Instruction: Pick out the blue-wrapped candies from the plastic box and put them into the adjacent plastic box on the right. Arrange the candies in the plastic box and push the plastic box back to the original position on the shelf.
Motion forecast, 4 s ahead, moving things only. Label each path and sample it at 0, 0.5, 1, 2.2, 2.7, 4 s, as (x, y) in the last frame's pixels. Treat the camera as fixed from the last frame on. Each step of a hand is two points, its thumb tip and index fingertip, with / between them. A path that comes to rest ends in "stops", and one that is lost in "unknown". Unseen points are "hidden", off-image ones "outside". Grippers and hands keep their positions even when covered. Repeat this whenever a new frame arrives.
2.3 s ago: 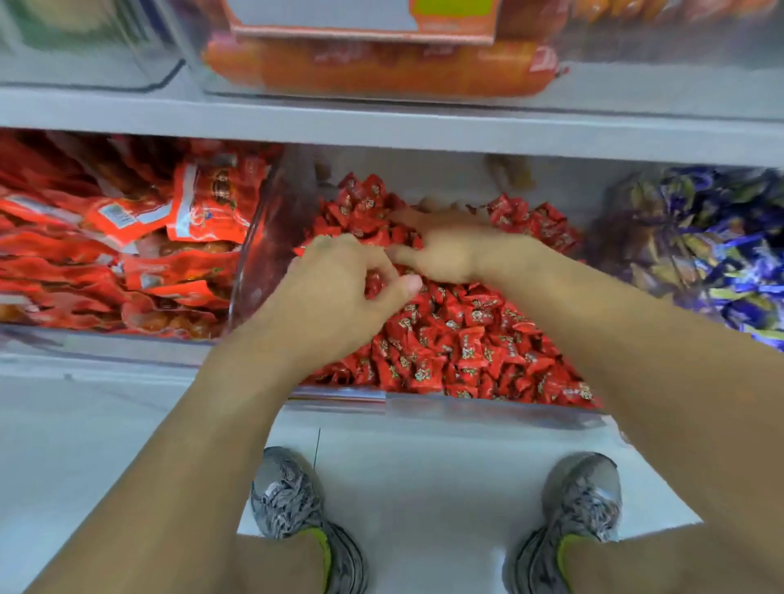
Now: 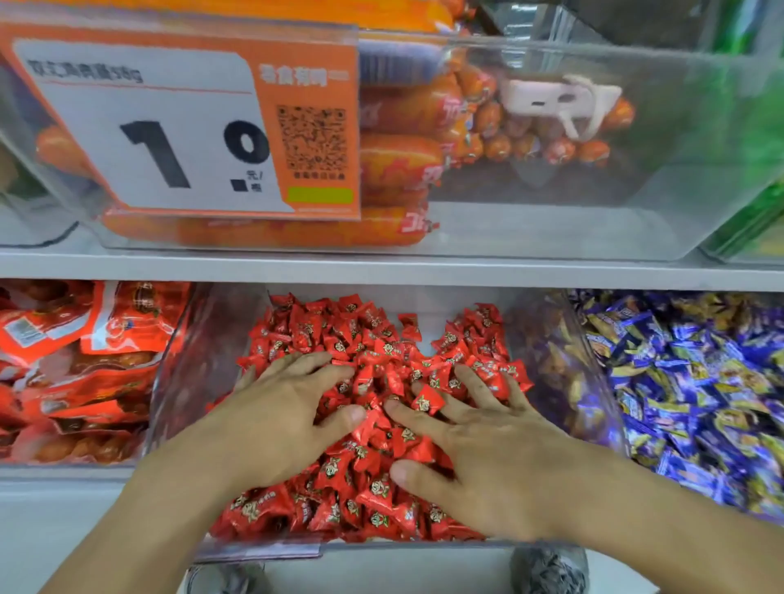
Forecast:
clear plastic box of red candies: (386, 423) (386, 423) (386, 423) (393, 422) (391, 400) (408, 402)
pile of red-wrapped candies: (380, 416) (390, 411) (392, 392) (386, 353) stops
clear plastic box of blue candies: (692, 392) (692, 392) (692, 392) (692, 392) (692, 392) (669, 348)
right hand: outside (418, 370)/(403, 314) (429, 400)/(416, 356) (508, 475)/(513, 468) (489, 464)/(483, 448) (775, 428)/outside

